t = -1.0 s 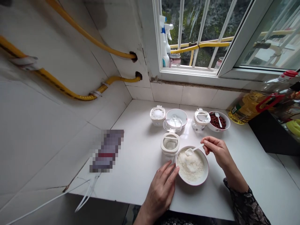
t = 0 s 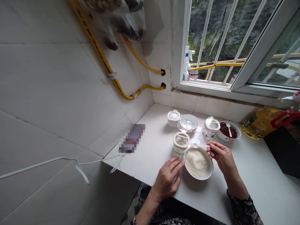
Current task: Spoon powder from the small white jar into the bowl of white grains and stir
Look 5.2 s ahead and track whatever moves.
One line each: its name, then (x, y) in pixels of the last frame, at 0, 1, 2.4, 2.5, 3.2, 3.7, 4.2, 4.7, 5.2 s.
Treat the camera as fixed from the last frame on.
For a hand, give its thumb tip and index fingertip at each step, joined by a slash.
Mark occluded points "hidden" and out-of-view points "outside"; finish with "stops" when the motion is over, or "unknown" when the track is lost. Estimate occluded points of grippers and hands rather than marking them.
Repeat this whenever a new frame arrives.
small white plastic spoon: (200, 146) (190, 141) (203, 150) (203, 150) (195, 140) (193, 141) (198, 150) (203, 151) (199, 148)
right hand: (209, 143)/(207, 144) (202, 140)/(197, 141) (210, 144)/(207, 147) (210, 144)/(207, 147) (204, 138)/(202, 140) (203, 142)/(199, 142) (206, 148)/(202, 150) (210, 146)/(208, 148) (208, 144)/(206, 145)

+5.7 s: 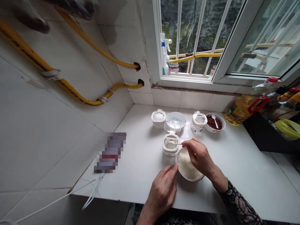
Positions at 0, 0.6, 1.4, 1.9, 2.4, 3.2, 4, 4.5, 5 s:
small white plastic spoon: (176, 144) (192, 150) (195, 150) (178, 140) (188, 143) (197, 150) (189, 144) (178, 143) (190, 152)
right hand: (187, 145)/(181, 147) (199, 147)/(195, 150) (202, 144)/(200, 145) (188, 140)/(184, 141) (199, 140)/(196, 141) (204, 145)/(201, 148) (198, 140)/(197, 141) (190, 145)/(183, 146) (199, 148)/(195, 152)

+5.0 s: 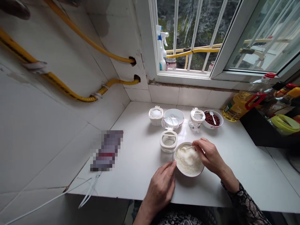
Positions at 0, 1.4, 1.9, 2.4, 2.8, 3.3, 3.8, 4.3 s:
small white plastic spoon: (188, 148) (172, 141) (192, 145) (193, 146) (192, 146) (193, 146) (176, 138) (193, 144)
right hand: (197, 144)/(193, 148) (185, 143)/(176, 145) (202, 143)/(198, 145) (202, 141)/(199, 143) (200, 142)/(198, 144) (201, 141)/(200, 142) (186, 139)/(182, 139) (201, 140)/(198, 142)

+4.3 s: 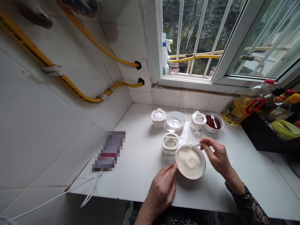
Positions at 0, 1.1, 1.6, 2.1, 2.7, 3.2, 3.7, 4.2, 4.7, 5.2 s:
small white plastic spoon: (194, 146) (194, 148) (174, 143) (199, 148) (201, 152) (195, 148) (174, 144) (198, 150) (199, 151) (194, 146)
right hand: (202, 142)/(199, 144) (202, 142)/(200, 144) (185, 144)/(178, 146) (209, 142)/(205, 143) (207, 145)/(205, 147) (203, 141)/(202, 143) (186, 146)/(178, 148) (206, 147)/(203, 148) (206, 145)/(205, 147) (203, 141)/(202, 142)

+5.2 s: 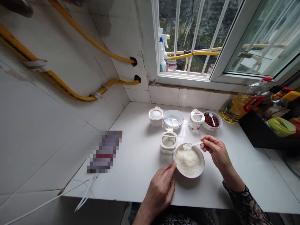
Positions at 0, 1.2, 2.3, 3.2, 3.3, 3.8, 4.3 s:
small white plastic spoon: (193, 145) (193, 152) (197, 150) (183, 142) (189, 142) (197, 152) (198, 151)
right hand: (202, 139)/(201, 141) (202, 148)/(198, 151) (204, 144)/(203, 146) (195, 140)/(192, 139) (201, 140)/(198, 140) (204, 149)/(200, 151) (205, 145)/(203, 148)

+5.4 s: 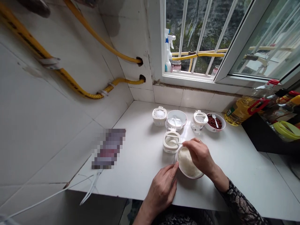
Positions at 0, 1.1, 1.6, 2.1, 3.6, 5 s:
small white plastic spoon: (177, 143) (198, 150) (197, 147) (177, 143) (195, 147) (196, 150)
right hand: (189, 144)/(182, 145) (206, 145)/(204, 147) (204, 143)/(203, 144) (188, 146)/(180, 146) (203, 142)/(202, 143) (206, 145)/(203, 148)

